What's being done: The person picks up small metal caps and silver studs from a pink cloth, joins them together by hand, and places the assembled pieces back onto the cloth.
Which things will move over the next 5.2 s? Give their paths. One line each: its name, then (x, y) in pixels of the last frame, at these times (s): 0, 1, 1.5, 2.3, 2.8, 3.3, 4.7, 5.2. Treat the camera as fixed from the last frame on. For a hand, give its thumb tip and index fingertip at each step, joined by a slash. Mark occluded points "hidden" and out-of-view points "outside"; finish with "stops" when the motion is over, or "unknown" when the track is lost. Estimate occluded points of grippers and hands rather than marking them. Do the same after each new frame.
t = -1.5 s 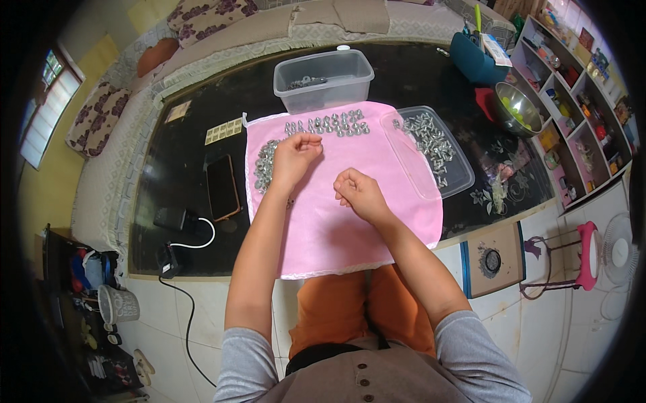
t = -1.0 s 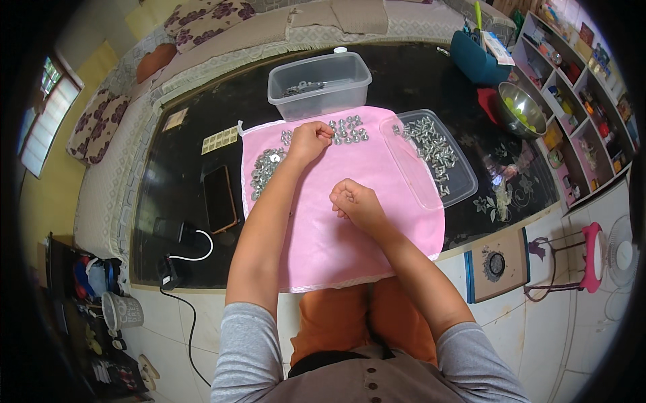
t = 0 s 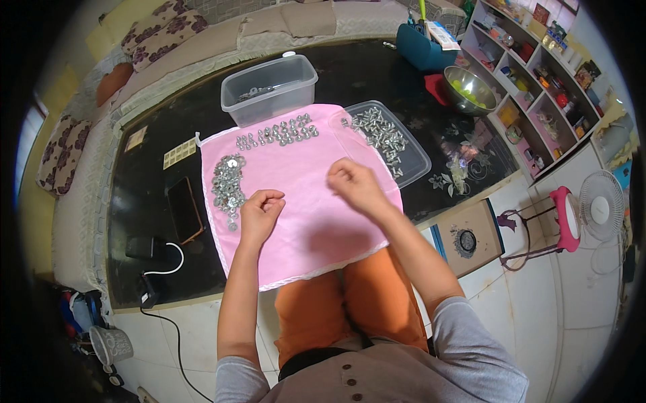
silver threaded stud: hidden (382, 153) (300, 190) stops
round metal washer cap: hidden hidden hidden (227, 187) (297, 187) (300, 185) (303, 189) (303, 190)
left hand: (281, 203)/(280, 197) (285, 201)/(284, 195) (270, 196)/(269, 190) (224, 185)/(223, 181) (292, 187)/(293, 185) (295, 191)/(297, 185) (280, 209)/(275, 199) (251, 213)/(247, 208)
right hand: (331, 179)/(331, 179) (386, 149)/(384, 148) (305, 189)/(303, 188) (304, 189)/(303, 188) (304, 188)/(306, 186) stops

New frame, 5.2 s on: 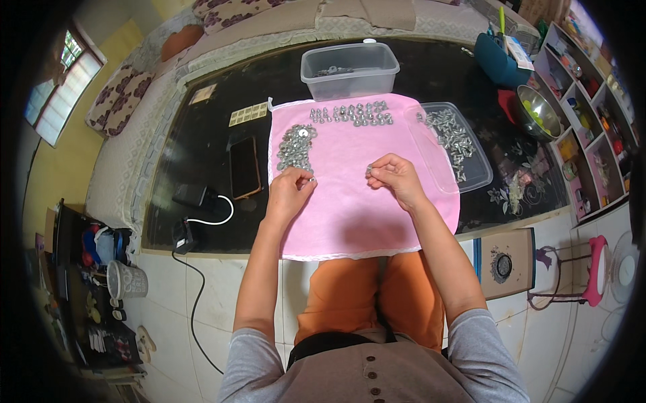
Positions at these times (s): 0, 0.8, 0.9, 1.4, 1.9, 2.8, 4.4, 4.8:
small metal nut: (312, 179) (361, 173) (361, 173) (363, 171) stops
left hand: (312, 184)/(309, 178) (358, 175)/(360, 167) (359, 174)/(360, 167) (361, 176)/(360, 168) stops

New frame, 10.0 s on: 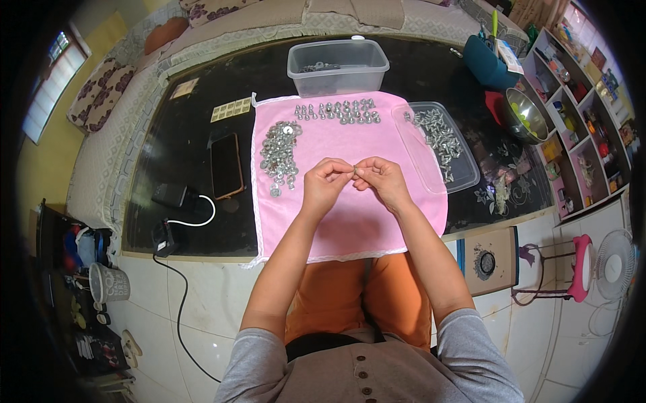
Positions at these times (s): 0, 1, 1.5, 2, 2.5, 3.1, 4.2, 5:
silver threaded stud: (354, 169) (355, 169) (356, 168) (354, 168) (354, 168) (354, 169) (336, 119) (336, 121)
round metal washer cap: (354, 169) (355, 169) (356, 168) (354, 168) (354, 168) (354, 169) (336, 120) (336, 122)
small metal nut: (353, 169) (354, 169) (355, 168) (353, 168) (353, 168) (353, 169) (335, 119) hidden
left hand: (351, 172)/(350, 167) (350, 172)/(350, 167) (351, 170)/(349, 167) (351, 171)/(350, 166) (351, 171)/(349, 166) (350, 171)/(350, 167) (331, 119)/(330, 116) (320, 172)/(318, 167)

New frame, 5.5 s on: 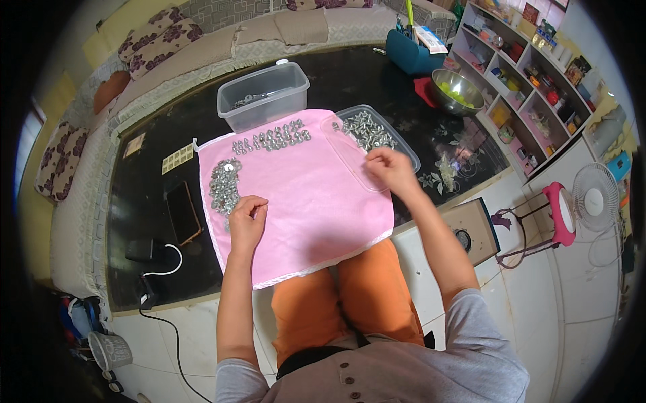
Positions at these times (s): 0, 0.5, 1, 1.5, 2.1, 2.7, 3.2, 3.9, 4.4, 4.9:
silver threaded stud: hidden (386, 165) (392, 157) (303, 188) (298, 192) (297, 194) (297, 193) (297, 190) stops
round metal washer cap: hidden hidden hidden (231, 226) (228, 228) (239, 210) (279, 190) (295, 190) (300, 188) (298, 186)
left hand: (264, 207)/(263, 203) (263, 205)/(263, 203) (266, 204)/(267, 201) (268, 203)/(268, 200) (232, 231)/(226, 225) (238, 211)/(235, 209) (275, 193)/(274, 191) (293, 194)/(290, 190) (294, 193)/(294, 188) (244, 216)/(236, 209)
right hand: (369, 165)/(369, 161) (388, 165)/(392, 161) (395, 158)/(394, 154) (307, 188)/(306, 187) (303, 191)/(300, 190) (300, 193)/(299, 190) (300, 195)/(298, 191) (299, 193)/(297, 189) (302, 187)/(301, 185) (303, 183)/(302, 181)

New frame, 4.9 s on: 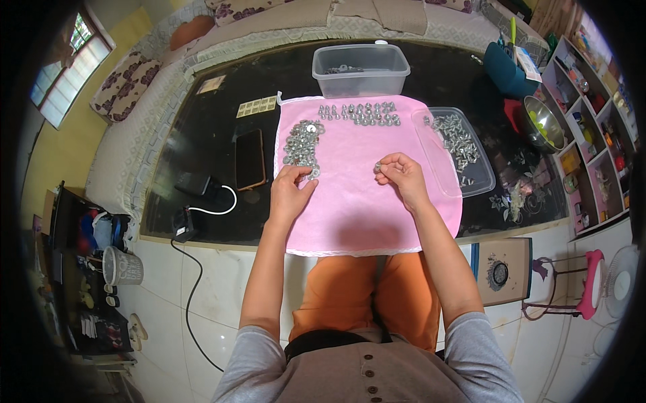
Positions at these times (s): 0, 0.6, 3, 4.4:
round metal washer cap: (315, 173) (322, 172) (354, 182) hidden
small metal nut: hidden hidden (310, 175) (371, 169)
left hand: (313, 181)/(308, 171) (321, 174)/(316, 172) (308, 179)/(309, 173) (370, 171)/(371, 165)

